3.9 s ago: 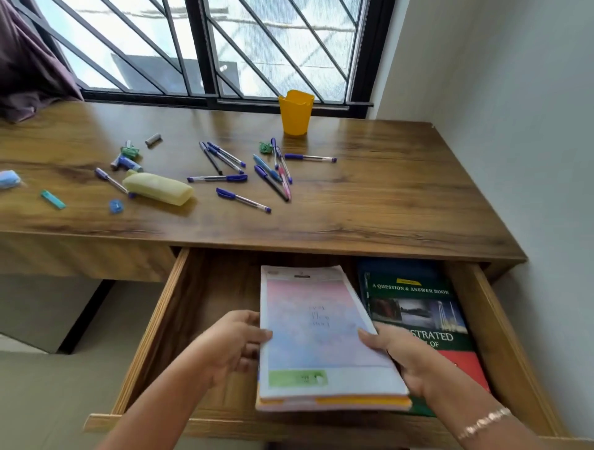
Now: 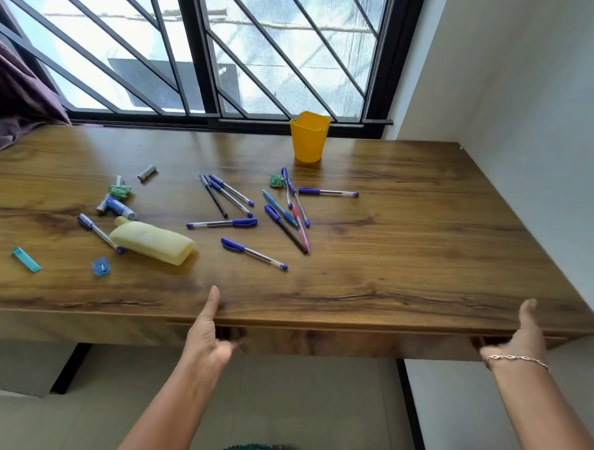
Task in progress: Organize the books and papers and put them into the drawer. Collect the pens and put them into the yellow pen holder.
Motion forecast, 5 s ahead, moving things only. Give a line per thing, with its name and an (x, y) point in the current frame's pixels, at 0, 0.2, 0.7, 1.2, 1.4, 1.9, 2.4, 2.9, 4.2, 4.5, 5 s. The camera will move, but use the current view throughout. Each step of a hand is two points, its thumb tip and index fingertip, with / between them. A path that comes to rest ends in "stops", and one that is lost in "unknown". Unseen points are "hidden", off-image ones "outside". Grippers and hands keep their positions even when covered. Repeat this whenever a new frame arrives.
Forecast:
wooden desk drawer: (357, 343) (355, 338) (345, 337) (345, 337) (345, 337) hidden hidden hidden hidden hidden hidden
clear pen with blue cap: (328, 193) (328, 193) (328, 193) (328, 193) (328, 193) (328, 193) (326, 191) (259, 194) (247, 197) (246, 204) (241, 205)
clear pen with blue cap: (299, 204) (299, 204) (299, 204) (299, 204) (299, 204) (299, 204) (299, 204) (299, 204) (258, 203) (260, 215) (257, 215)
left hand: (224, 288)/(222, 297) (231, 290)/(226, 297) (230, 295)/(172, 324) (245, 292)/(207, 240) (242, 280)/(212, 231) (257, 214)/(233, 183) (261, 195)/(252, 186) (259, 187)/(272, 183) (251, 188)/(259, 183) (245, 191)/(251, 187) (244, 191)/(249, 189)
right hand: (523, 286)/(506, 303) (490, 289)/(490, 303) (488, 300)/(499, 317) (420, 269)/(469, 251) (376, 249)/(412, 223) (332, 195)/(333, 172) (336, 195)/(324, 189) (268, 199)/(262, 190) (252, 192)/(249, 189) (286, 180)/(290, 177) (287, 183)/(293, 179)

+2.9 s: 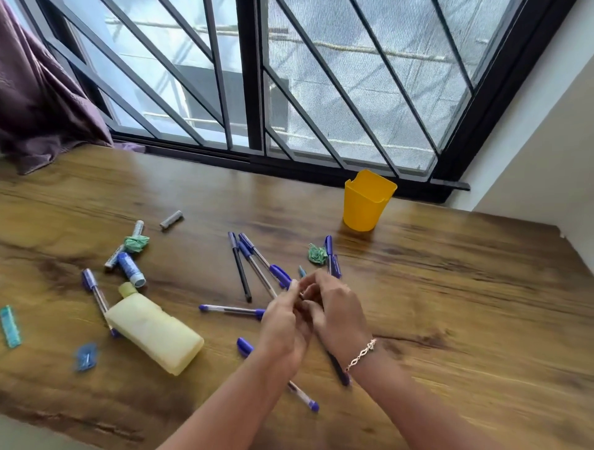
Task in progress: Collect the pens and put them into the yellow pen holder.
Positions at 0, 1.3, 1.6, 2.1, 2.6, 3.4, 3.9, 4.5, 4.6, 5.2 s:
clear pen with blue cap: (295, 289) (280, 290) (276, 300) (270, 299) (272, 304) (275, 312) (276, 318) hidden hidden hidden
clear pen with blue cap: (336, 269) (292, 289) (293, 306) (288, 304) (291, 309) (296, 315) (297, 323) hidden hidden hidden
clear pen with blue cap: (329, 258) (329, 258) (329, 258) (332, 268) (270, 287) (283, 306) (285, 312) hidden hidden hidden
pink pen: (343, 339) (343, 339) (343, 339) (343, 339) (343, 339) (344, 340) (313, 304) (285, 314) stops
light blue pen: (303, 273) (303, 273) (303, 273) (303, 273) (303, 273) (303, 273) (303, 273) (303, 273) (303, 273) (341, 301)
left hand: (297, 279)/(315, 277) (286, 276)/(298, 275) (278, 279)/(287, 277) (277, 279)/(283, 277) (267, 257)/(287, 275) (279, 282)/(294, 284) (284, 292)/(296, 290) (284, 300)/(289, 290) (282, 299)/(288, 289) (280, 312)/(288, 293)
right hand: (306, 298)/(299, 284) (287, 283)/(283, 276) (331, 260)/(336, 256) (331, 259)/(338, 252) (271, 291)/(269, 283) (344, 330)/(345, 322) (309, 300)/(306, 286) (337, 276)/(317, 281) (339, 285)/(319, 291) (352, 281)/(350, 290)

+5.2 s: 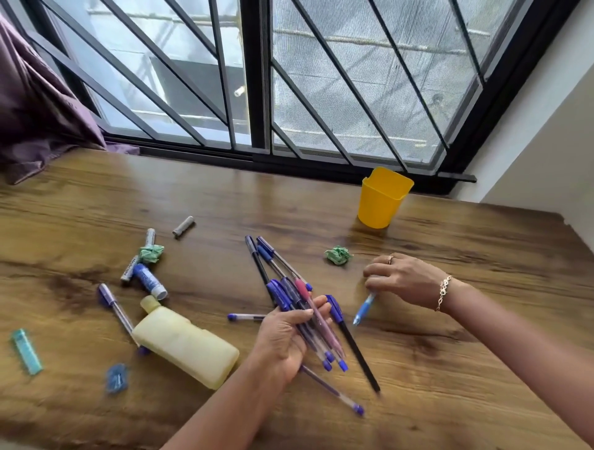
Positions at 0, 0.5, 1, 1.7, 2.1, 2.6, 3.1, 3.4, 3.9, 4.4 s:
pink pen: (319, 319) (322, 316) (344, 287) (374, 245) (396, 210) (432, 125) (395, 161) (393, 169) (389, 181) (389, 181)
light blue pen: (368, 301) (321, 292) (329, 289) (378, 268) (401, 231) (436, 134) (400, 165) (399, 169) (397, 175) (395, 181)
left hand: (316, 318)/(318, 297) (323, 300)/(323, 290) (332, 292)/(334, 286) (391, 256)/(371, 238) (403, 200)/(385, 186) (413, 194)/(370, 164) (399, 210)/(370, 165) (396, 213)/(368, 165) (358, 235)/(342, 209) (295, 284)/(304, 276)
right hand: (380, 281)/(377, 289) (324, 305)/(323, 300) (318, 315)/(334, 286) (352, 300)/(331, 260) (368, 243)/(360, 230) (401, 148)/(401, 140) (374, 180)/(380, 167) (383, 185)/(383, 167) (394, 204)/(395, 192) (353, 336)/(353, 320)

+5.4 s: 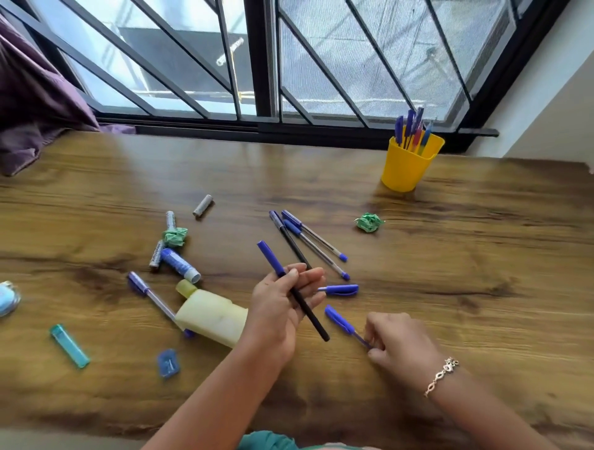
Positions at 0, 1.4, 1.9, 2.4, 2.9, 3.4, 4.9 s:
black pen with blue cap: (293, 290) (265, 302) (291, 300) (285, 300) (275, 291) (268, 296) (226, 296)
clear pen with blue cap: (361, 339) (270, 293) (296, 293) (292, 293) (282, 284) hidden hidden
clear pen with blue cap: (329, 290) (314, 267) (303, 288) (294, 288) (285, 279) hidden hidden
clear pen with blue cap: (315, 236) (315, 236) (315, 236) (309, 231) (292, 258) (269, 286) hidden
clear pen with blue cap: (316, 249) (316, 249) (316, 249) (316, 249) (316, 249) (314, 248) (243, 282)
left hand: (295, 271)/(308, 266) (272, 271)/(283, 271) (300, 266)/(317, 264) (293, 272)/(304, 265) (285, 255)/(293, 252) (271, 262)/(276, 258) (250, 270)/(242, 262)
right hand: (365, 340)/(367, 338) (304, 266)/(296, 267) (308, 283)/(301, 282) (318, 233)/(310, 220) (296, 261)/(284, 243) (321, 246)/(318, 237) (300, 244)/(302, 237)

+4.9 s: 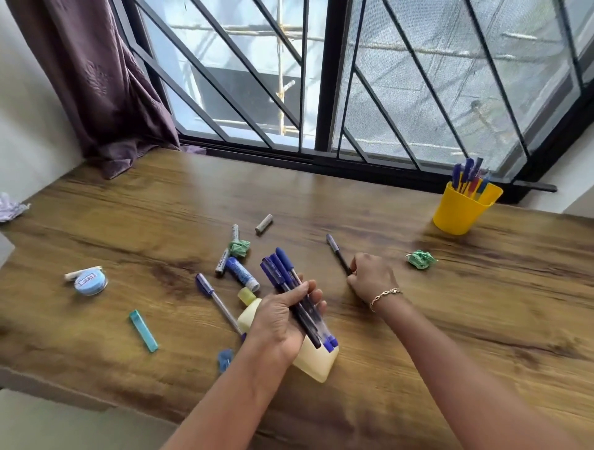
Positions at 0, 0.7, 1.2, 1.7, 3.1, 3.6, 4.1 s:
black pen with blue cap: (292, 306) (322, 301) hidden hidden hidden hidden hidden
clear pen with blue cap: (305, 297) (336, 286) hidden hidden hidden hidden hidden
slim dark pen with gray-blue cap: (345, 266) (327, 278) hidden hidden hidden hidden hidden
left hand: (312, 287)/(307, 278) (340, 272)/(342, 264) (426, 284)/(428, 249) (513, 248)/(436, 197) (452, 255)/(403, 210) (316, 257)/(283, 239) (129, 271)/(133, 271)
right hand: (352, 271)/(353, 264) (331, 274)/(341, 258) (407, 269)/(399, 249) (521, 184)/(522, 181) (543, 173)/(506, 148) (337, 247)/(340, 214) (212, 294)/(212, 289)

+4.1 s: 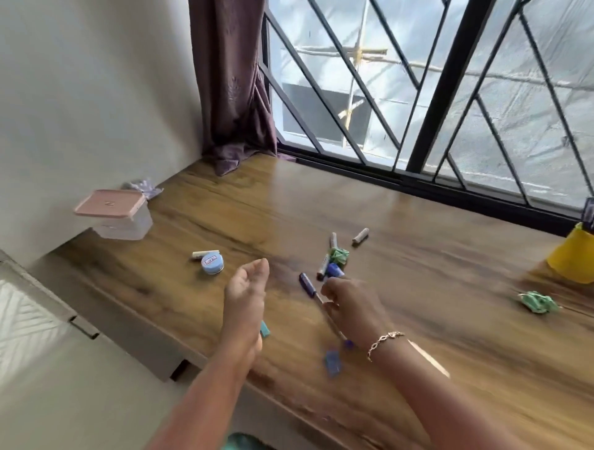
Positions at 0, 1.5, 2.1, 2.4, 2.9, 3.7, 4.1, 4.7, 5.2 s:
yellow pen holder: (575, 255) (575, 255) (575, 255) (575, 255) (583, 259) outside outside outside outside
clear pen with blue cap: (325, 309) (526, 274) outside outside hidden hidden hidden hidden hidden
left hand: (267, 260)/(270, 260) (513, 264)/(495, 244) outside outside outside outside outside outside outside
right hand: (324, 294)/(322, 290) (535, 273)/(551, 261) outside outside outside outside outside outside outside

